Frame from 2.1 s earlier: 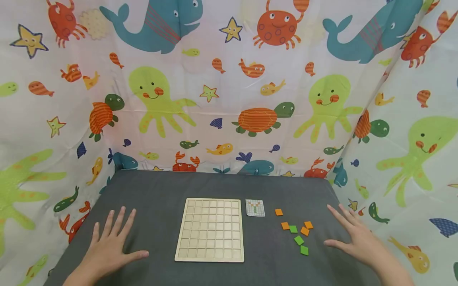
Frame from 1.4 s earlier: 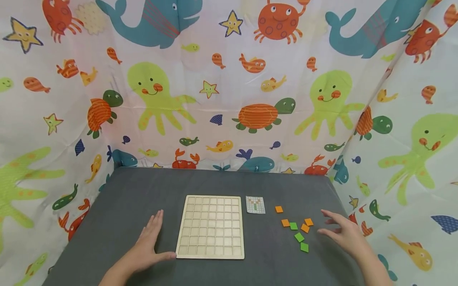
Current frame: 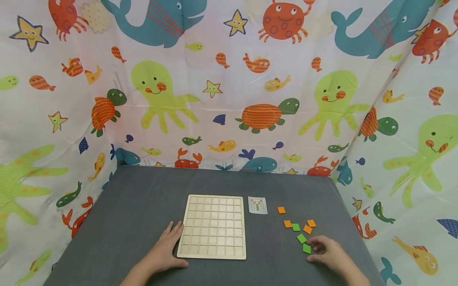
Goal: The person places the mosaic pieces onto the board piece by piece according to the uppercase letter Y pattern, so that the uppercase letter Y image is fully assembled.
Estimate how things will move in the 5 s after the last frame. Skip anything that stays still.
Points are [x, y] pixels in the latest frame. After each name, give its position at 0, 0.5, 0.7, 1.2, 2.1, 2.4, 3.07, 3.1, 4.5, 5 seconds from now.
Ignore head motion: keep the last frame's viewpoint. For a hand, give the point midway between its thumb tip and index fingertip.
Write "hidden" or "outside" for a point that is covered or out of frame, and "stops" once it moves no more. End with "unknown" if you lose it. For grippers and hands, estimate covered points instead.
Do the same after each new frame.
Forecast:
green square mosaic tile: [307, 249] [307, 249] [306, 246] [299, 235] [283, 226] [276, 225] [261, 223] [260, 223] [224, 232] [216, 237]
right hand: [307, 249] [307, 249] [306, 246] [299, 236] [284, 226] [277, 226] [262, 224] [261, 224] [226, 232] [218, 236]

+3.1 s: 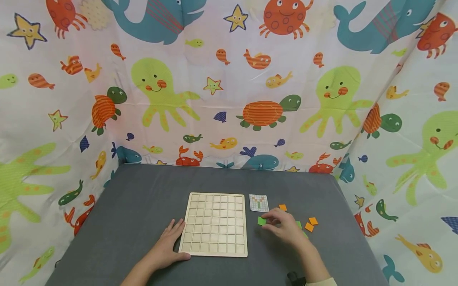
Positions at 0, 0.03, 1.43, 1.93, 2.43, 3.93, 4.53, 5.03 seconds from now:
green square mosaic tile: [262, 221] [261, 221] [225, 230] [217, 235] [216, 237] stops
right hand: [263, 222] [262, 222] [227, 230] [219, 234] [218, 238] [228, 220] [240, 219] [252, 220]

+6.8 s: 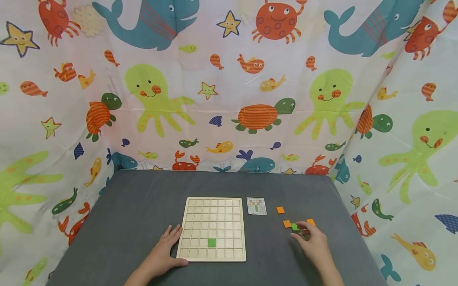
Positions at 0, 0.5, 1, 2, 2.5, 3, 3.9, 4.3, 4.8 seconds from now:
green square mosaic tile: [301, 238] [301, 238] [301, 238] [289, 230] [283, 228] [275, 226] [260, 224] [251, 223] [243, 225]
right hand: [293, 227] [299, 236] [301, 239] [292, 230] [284, 228] [277, 227] [261, 223] [253, 223] [244, 224]

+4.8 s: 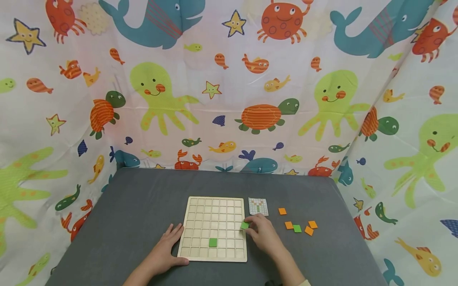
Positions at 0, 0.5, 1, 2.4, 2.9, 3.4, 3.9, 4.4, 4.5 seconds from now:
green square mosaic tile: [245, 226] [236, 224] [228, 223] [214, 233] stops
right hand: [246, 225] [238, 223] [229, 222] [217, 232] [215, 231] [217, 229] [224, 221] [237, 218] [240, 217]

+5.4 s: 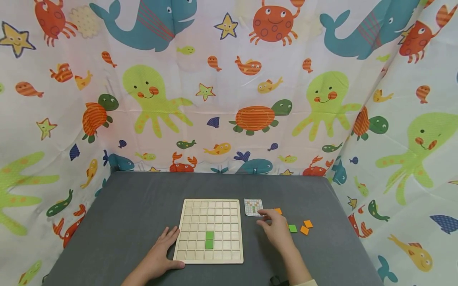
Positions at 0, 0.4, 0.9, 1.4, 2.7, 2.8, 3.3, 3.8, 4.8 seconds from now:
green square mosaic tile: [293, 228] [293, 228] [293, 228] [293, 228] [285, 223] [283, 222] [269, 219] [257, 217] [236, 216]
right hand: [259, 216] [272, 217] [286, 222] [293, 226] [286, 223] [284, 222] [269, 220] [258, 217] [238, 216]

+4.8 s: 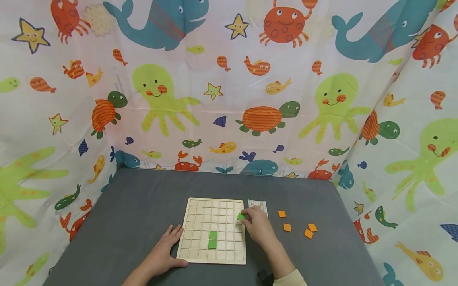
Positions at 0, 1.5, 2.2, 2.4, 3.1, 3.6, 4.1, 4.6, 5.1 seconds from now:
green square mosaic tile: [241, 217] [214, 225] stops
right hand: [243, 217] [215, 224] [215, 223] [216, 221] [225, 219] [235, 218] [245, 215] [254, 215] [267, 216]

